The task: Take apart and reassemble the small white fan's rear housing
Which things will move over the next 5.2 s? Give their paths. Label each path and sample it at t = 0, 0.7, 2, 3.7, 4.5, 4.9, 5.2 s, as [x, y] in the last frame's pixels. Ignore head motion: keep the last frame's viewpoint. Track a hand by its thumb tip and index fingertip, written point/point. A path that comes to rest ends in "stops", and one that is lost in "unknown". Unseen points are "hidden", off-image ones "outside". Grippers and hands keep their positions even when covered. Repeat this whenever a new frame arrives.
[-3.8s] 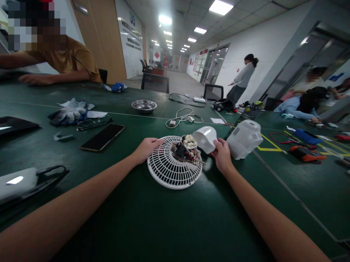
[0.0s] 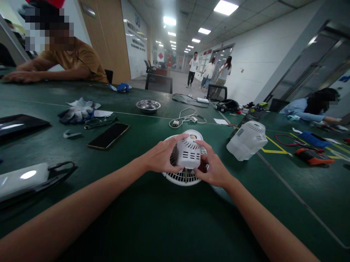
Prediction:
white fan grille with motor: [183, 166] [183, 166] [182, 158] [187, 149] [179, 143] stops
white vented motor housing: [189, 150] [189, 150] [195, 145] hidden [221, 145] [221, 145] hidden
stack of white motor housings: [247, 140] [247, 140] [247, 140] [247, 140] [251, 138] [263, 127] [233, 132]
left hand: [182, 168]/[187, 135] [181, 168]/[187, 135] [179, 152]/[179, 131] [173, 143]/[172, 144] [168, 141]/[166, 140] stops
right hand: [195, 170]/[194, 141] [195, 171]/[193, 142] [204, 161]/[205, 135] unknown

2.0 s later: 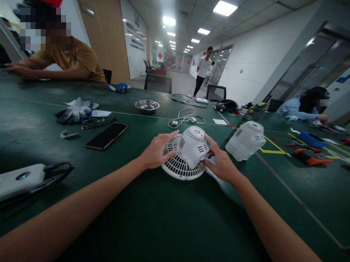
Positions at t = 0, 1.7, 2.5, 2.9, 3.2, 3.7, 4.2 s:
white fan grille with motor: [180, 159] [186, 149] [178, 143] stops
white vented motor housing: [194, 146] hidden [220, 146] [220, 146] hidden hidden hidden
stack of white motor housings: [246, 140] [246, 140] [249, 138] [261, 128] [231, 133] [247, 136] [248, 135]
left hand: [177, 152]/[178, 131] [172, 144]/[170, 144] [166, 142]/[164, 140] stops

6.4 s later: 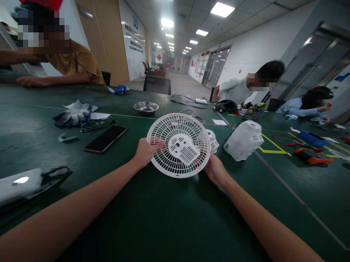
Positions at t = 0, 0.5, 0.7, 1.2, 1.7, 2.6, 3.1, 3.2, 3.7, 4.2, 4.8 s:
white fan grille with motor: [179, 145] [186, 146] [182, 158] [175, 161] [176, 162] [174, 177] [174, 176] [174, 177] [174, 177] [181, 173] [180, 172]
white vented motor housing: [212, 141] [212, 141] [212, 141] [212, 141] [206, 140] [186, 152] [186, 151] [186, 151] [187, 153] [185, 155] [186, 156]
left hand: [166, 142]/[164, 143] [152, 129]/[162, 138] [154, 131]/[165, 143] [163, 141]/[166, 143] [163, 141]/[165, 139] [180, 164]/[178, 151] [179, 162]/[179, 150] [180, 164]/[180, 150] [178, 165]/[180, 149] [181, 178]/[184, 133] [183, 177]/[186, 138]
right hand: [205, 146]/[196, 148] [205, 151]/[208, 140] [200, 160]/[210, 144] [203, 154]/[209, 138] [213, 142]/[215, 139] [195, 166]/[200, 139] [194, 163]/[198, 137] [194, 164]/[197, 137] [190, 168]/[197, 137] [195, 174]/[195, 143] [197, 176]/[193, 144]

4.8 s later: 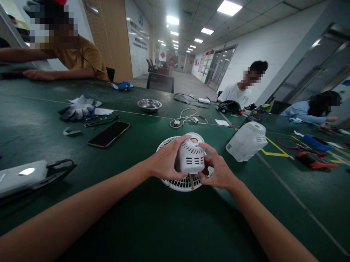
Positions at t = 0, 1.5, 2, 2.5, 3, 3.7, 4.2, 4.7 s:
white fan grille with motor: [183, 170] [187, 150] [192, 154] [190, 152] [182, 147] stops
white vented motor housing: [191, 154] [205, 139] [215, 140] [224, 141] [224, 148] [224, 148] hidden hidden
stack of white motor housings: [246, 141] [246, 141] [246, 141] [246, 141] [254, 139] [265, 130] [240, 133] [245, 132]
left hand: [185, 175]/[190, 136] [161, 130]/[168, 132] [177, 144]/[175, 144] [176, 143]/[174, 144] [169, 140]/[168, 141] stops
right hand: [200, 175]/[197, 143] [206, 151]/[209, 140] unknown

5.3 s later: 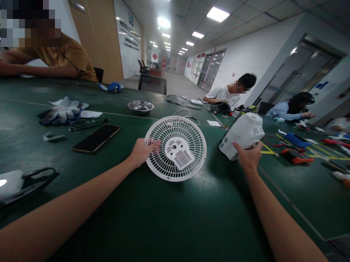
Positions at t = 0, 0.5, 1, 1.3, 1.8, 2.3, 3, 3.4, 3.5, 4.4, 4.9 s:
white fan grille with motor: [176, 148] [176, 148] [176, 148] [177, 148] [177, 149] [185, 152] [173, 164] [173, 164] [173, 164] [170, 179] [170, 178]
white vented motor housing: hidden hidden [243, 128] [205, 142] [202, 141] [202, 141] [201, 142] [204, 139] [205, 137] [186, 154] [185, 154]
stack of white motor housings: [242, 135] [243, 138] [237, 142] stops
left hand: [161, 142]/[161, 142] [161, 142]/[161, 142] [161, 142]/[161, 142] [161, 142]/[160, 143] [162, 141]/[160, 144] [153, 133]/[160, 142] [162, 145]/[165, 146] [162, 143]/[165, 144] [163, 143]/[165, 144] [177, 164]/[178, 150] [174, 166]/[178, 148]
right hand: [233, 143]/[252, 140] [242, 139]/[256, 137] [233, 141]/[252, 133] [201, 149]/[211, 143] [204, 148]/[202, 144] [200, 154]/[196, 146] [200, 151]/[207, 136] [211, 141]/[212, 138] [215, 140]/[213, 137] [190, 166]/[195, 138] [187, 167]/[194, 136]

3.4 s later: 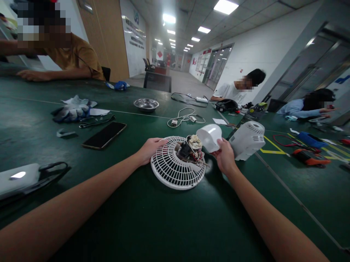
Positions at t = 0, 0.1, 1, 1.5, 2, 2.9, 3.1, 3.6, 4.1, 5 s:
white fan grille with motor: [178, 162] [178, 162] [175, 176] [175, 176] [182, 169] [181, 166] [180, 163] [190, 147] [191, 152] [183, 148]
white vented motor housing: [209, 138] [211, 135] [191, 152] [191, 152] [189, 152] [193, 148] [195, 146] [198, 143] [211, 142] [222, 145]
left hand: [167, 141]/[170, 142] [167, 141]/[170, 141] [182, 162]/[183, 148] [179, 163]/[183, 146] [182, 171]/[187, 134] [183, 155]/[183, 132] [168, 137]/[170, 135] [170, 139]/[171, 139] [172, 143]/[172, 143] [168, 142]/[167, 142]
right hand: [217, 139]/[218, 137] [221, 138]/[219, 135] [196, 164]/[200, 136] [192, 165]/[200, 134] [193, 170]/[199, 139] [195, 163]/[204, 135] [197, 161]/[205, 135] [209, 149]/[200, 146] [211, 145]/[217, 136] [241, 143]/[263, 137]

